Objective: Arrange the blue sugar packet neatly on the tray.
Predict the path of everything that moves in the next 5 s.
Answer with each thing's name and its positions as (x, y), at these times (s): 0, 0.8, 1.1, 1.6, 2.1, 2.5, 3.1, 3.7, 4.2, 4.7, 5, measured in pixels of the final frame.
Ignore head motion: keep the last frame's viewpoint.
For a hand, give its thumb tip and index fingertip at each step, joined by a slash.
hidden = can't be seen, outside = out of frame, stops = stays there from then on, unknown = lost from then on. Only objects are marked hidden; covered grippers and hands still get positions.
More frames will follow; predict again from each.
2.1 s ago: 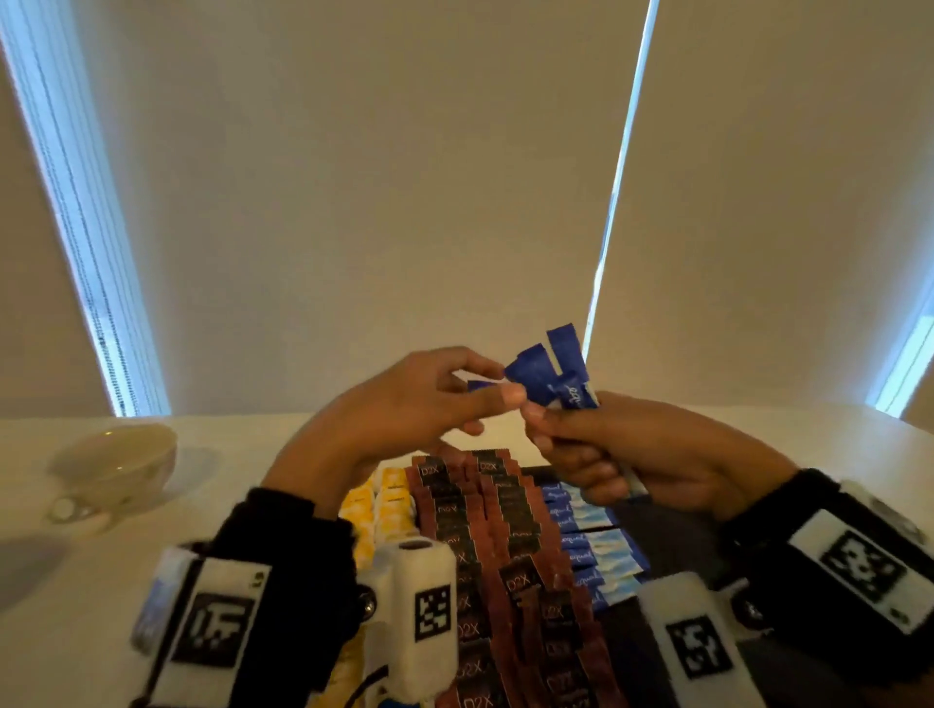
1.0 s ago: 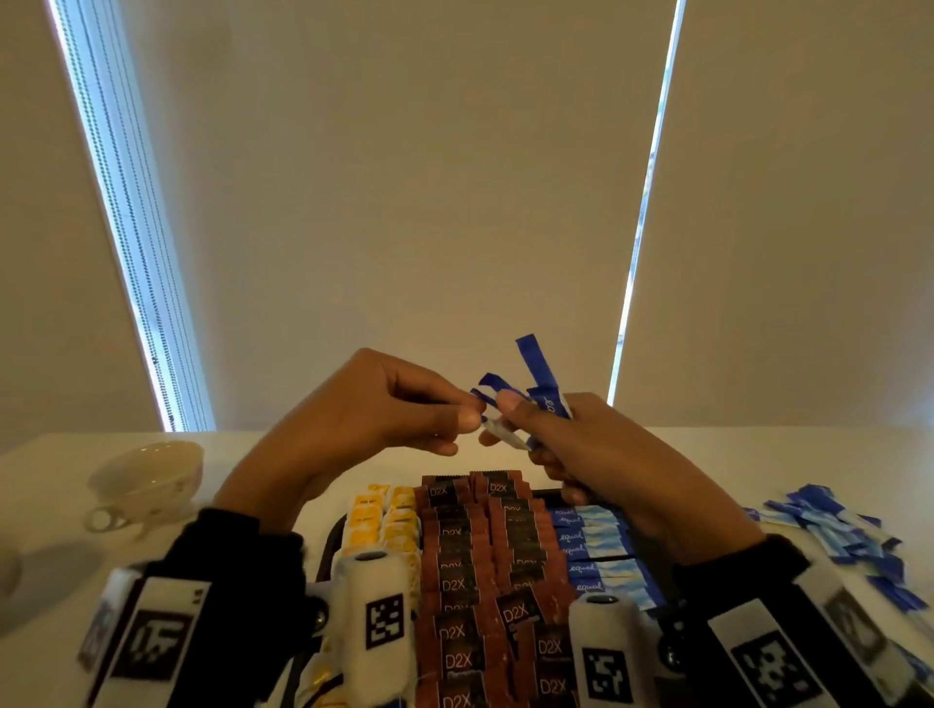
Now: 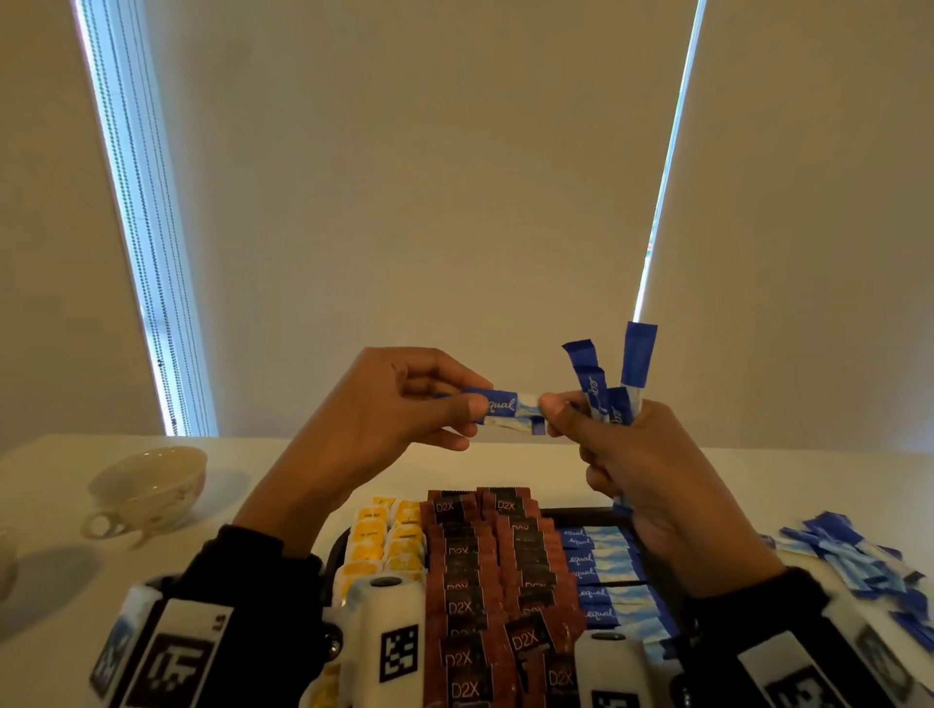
bunch of blue sugar packets: (613, 387) (618, 386) (638, 380) (756, 576) (739, 599) (716, 588) (642, 605) (647, 590) (528, 449) (552, 448) (601, 433)
pair of blue sugar packets: (511, 412) (501, 409) (517, 411) (672, 671) (673, 703) outside (663, 696) stops
pair of blue sugar packets: hidden hidden hidden hidden hidden hidden hidden hidden hidden (514, 460) (498, 443)
left hand: (486, 399)/(489, 388) (473, 389)/(476, 385) (481, 384)/(481, 366) (456, 352)/(457, 327) (450, 353)/(458, 339) (451, 362)/(459, 350) (448, 370)/(456, 350) (448, 372)/(457, 353) (520, 468)/(517, 470) (510, 441)/(512, 449) (477, 414)/(479, 429)
right hand: (543, 395)/(544, 413) (545, 404)/(551, 414) (563, 406)/(572, 412) (718, 659)/(727, 668) (718, 697)/(746, 704) (705, 669)/(742, 665) (651, 700)/(653, 652) (638, 655)/(663, 654) (481, 484)/(507, 518) (517, 427)/(511, 500) (533, 447)/(517, 465)

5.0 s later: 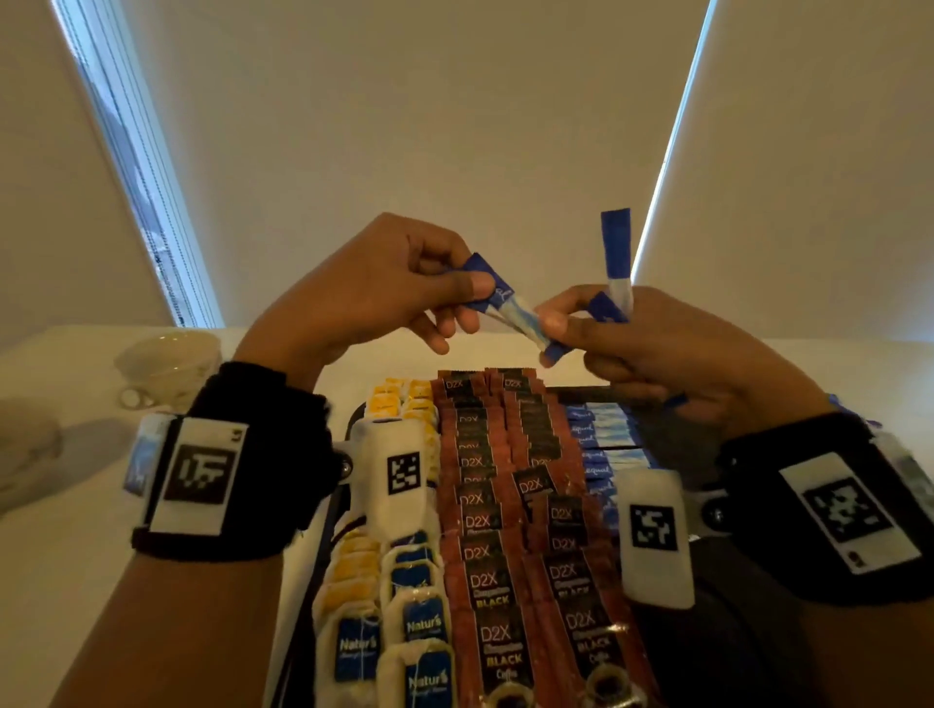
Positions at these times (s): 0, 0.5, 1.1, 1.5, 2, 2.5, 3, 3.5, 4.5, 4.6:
bunch of blue sugar packets: (616, 292) (680, 261) (631, 268) (658, 257) (678, 251) (787, 342) (793, 480) (742, 487) (718, 470) (701, 423)
pair of blue sugar packets: (511, 307) (533, 278) (523, 293) (524, 282) (523, 282) (631, 405) (692, 575) (671, 567) (674, 577) (674, 577)
left hand: (490, 278)/(492, 294) (485, 283)/(498, 278) (517, 282)/(525, 274) (507, 267)/(510, 267) (519, 274)/(517, 279) (512, 192)/(504, 174) (550, 228)/(559, 234) (583, 264)/(586, 270) (734, 421)/(731, 432) (699, 374)/(703, 391)
right hand: (547, 306)/(529, 329) (602, 263)/(598, 291) (552, 290)/(556, 316) (565, 287)/(567, 298) (576, 262)/(586, 267) (683, 398)/(694, 400) (735, 567)/(750, 565) (699, 548)/(710, 548) (659, 541)/(705, 522) (670, 431)/(664, 479)

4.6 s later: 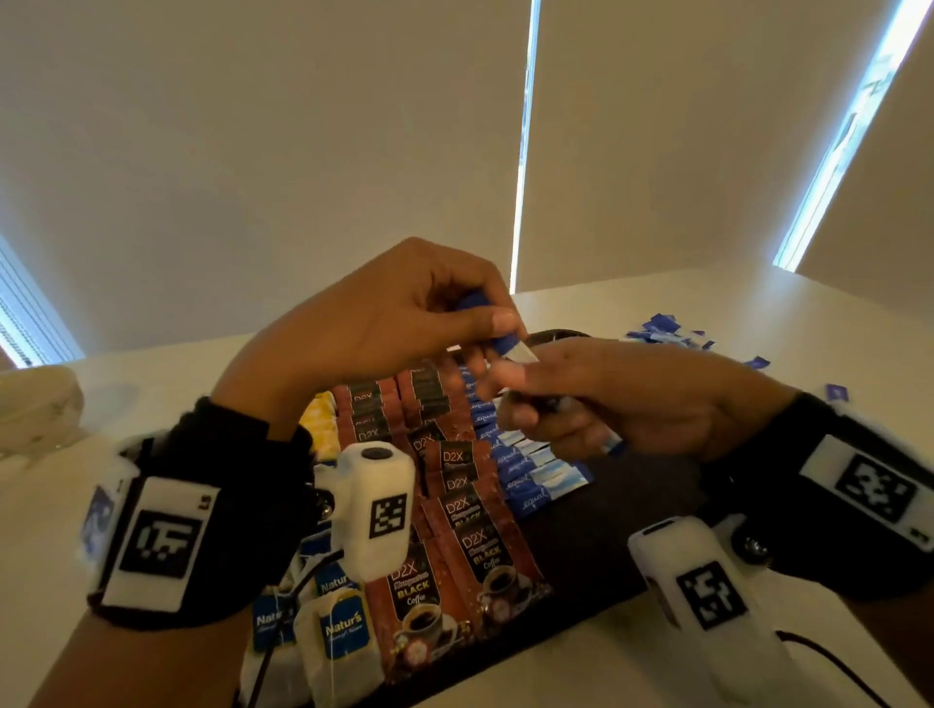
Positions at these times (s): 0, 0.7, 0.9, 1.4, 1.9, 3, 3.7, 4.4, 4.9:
bunch of blue sugar packets: (518, 353) (491, 261) (453, 282) (432, 290) (418, 261) (424, 280) (404, 265) (433, 283) (582, 493)
left hand: (513, 315)/(522, 328) (387, 263)/(398, 252) (397, 293)/(404, 255) (416, 296)/(423, 254) (396, 270)/(401, 256) (409, 283)/(411, 236) (388, 257)/(390, 248) (434, 267)/(428, 278) (312, 145)/(322, 151)
right hand: (491, 364)/(496, 403) (476, 217)/(418, 238) (439, 232)/(403, 248) (407, 287)/(406, 204) (463, 281)/(457, 246) (438, 266)/(447, 280) (445, 252)/(447, 250) (469, 264)/(473, 275) (604, 461)/(625, 484)

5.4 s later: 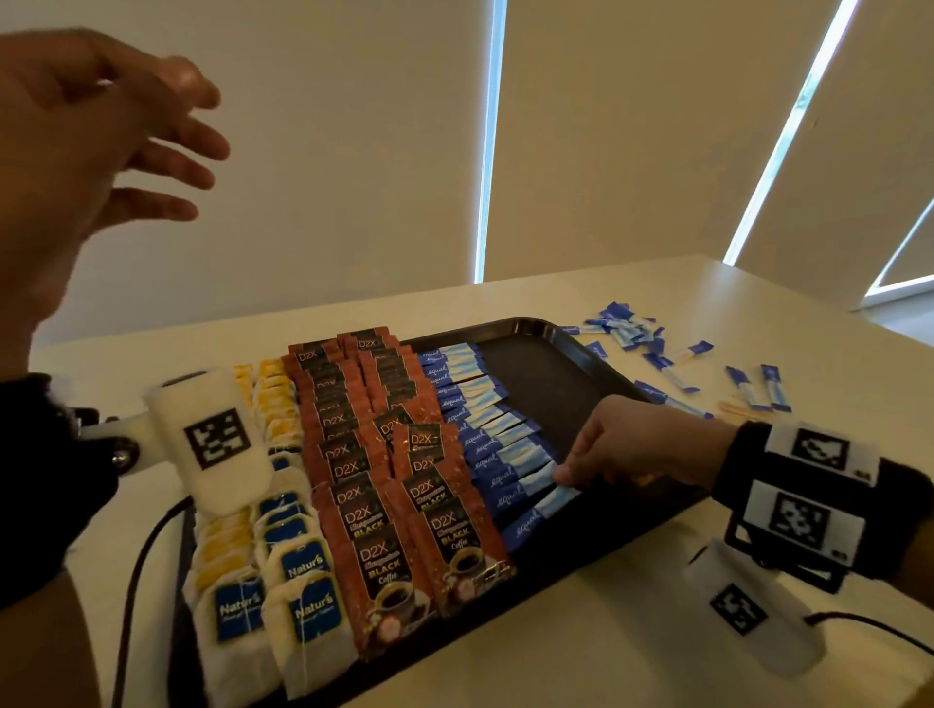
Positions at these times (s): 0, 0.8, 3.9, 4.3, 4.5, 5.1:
handful of blue sugar packets: (625, 327) (625, 327) hidden hidden hidden (419, 327)
left hand: (174, 73)/(207, 106) (223, 128)/(247, 139) unknown
right hand: (547, 473)/(571, 485) (536, 464)/(547, 462) unknown

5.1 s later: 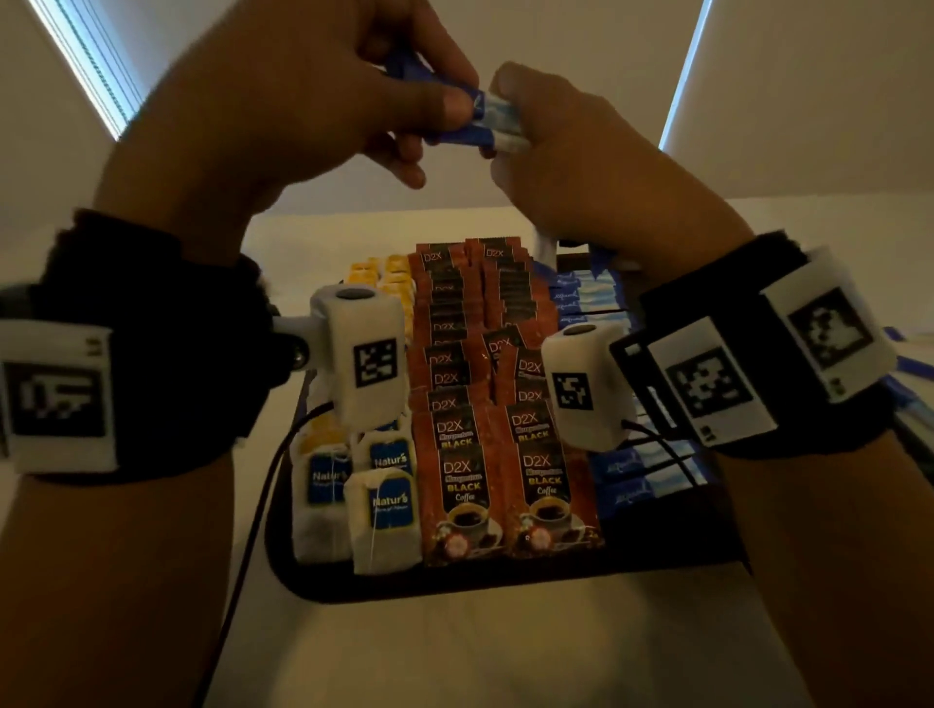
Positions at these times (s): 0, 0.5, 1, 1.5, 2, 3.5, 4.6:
handful of blue sugar packets: (552, 234) (585, 228) (576, 209) (598, 211) (597, 209) (592, 192) (595, 174)
pair of blue sugar packets: (467, 114) (505, 116) (487, 114) (503, 128) (503, 113) (478, 132) (477, 171)
left hand: (457, 94)/(463, 82) (514, 104)/(496, 90) (473, 115)/(470, 80) (479, 135)/(490, 117) (505, 114)/(501, 97) (483, 109)/(480, 103) (501, 142)/(494, 146)
right hand: (496, 139)/(487, 129) (504, 146)/(515, 119) (488, 90)/(488, 109) (513, 114)/(512, 116) (511, 121)/(507, 109) (521, 126)/(523, 139) (518, 132)/(524, 132)

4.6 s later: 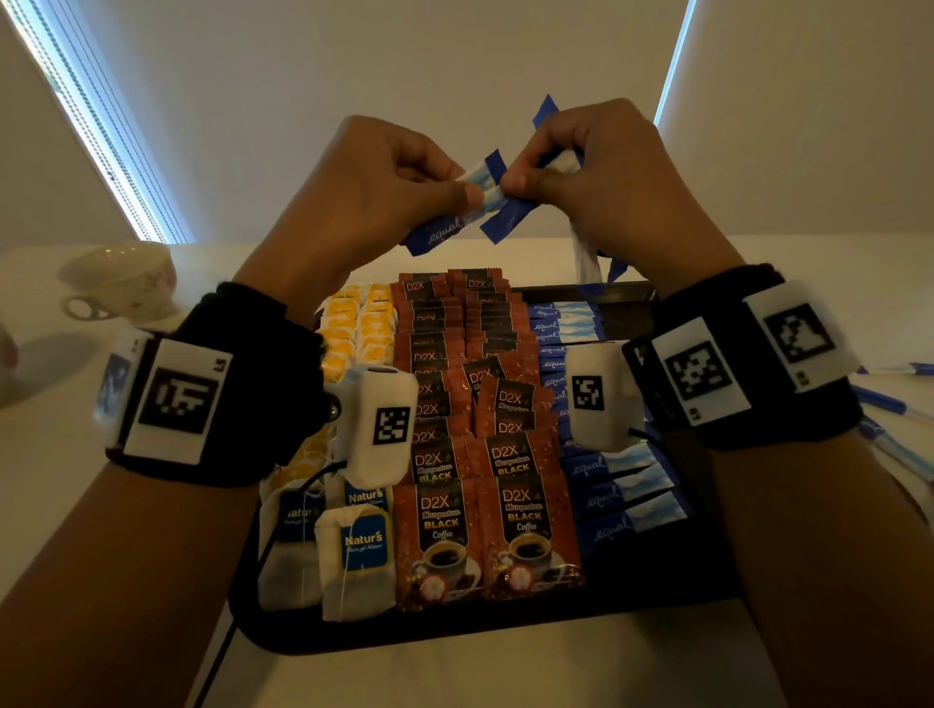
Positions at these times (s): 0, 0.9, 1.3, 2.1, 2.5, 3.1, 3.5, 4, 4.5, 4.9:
handful of blue sugar packets: (572, 212) (919, 470) (908, 551) (856, 570) (884, 579) (679, 273) (533, 211) (604, 246) (625, 235) (588, 273)
pair of blue sugar packets: (458, 206) (672, 418) (671, 531) (645, 540) stops
single blue sugar packet: hidden hidden hidden hidden hidden (581, 244) (457, 174) (464, 171) (467, 216) (486, 287)
left hand: (481, 179)/(475, 183) (539, 144)/(517, 130) (537, 140)/(522, 122) (528, 144)/(516, 135) (522, 152)/(511, 144) (550, 189)/(543, 216) (445, 170)/(453, 173) (460, 204)/(481, 159) (453, 161)/(453, 185) (489, 215)/(488, 218)
right hand: (498, 171)/(504, 170) (742, 411)/(752, 424) (740, 515)/(756, 536) (694, 530)/(714, 539) (708, 530)/(721, 532) (595, 200)/(594, 204) (456, 92)/(450, 137) (503, 180)/(498, 186) (527, 177)/(489, 147) (489, 243)/(453, 195)

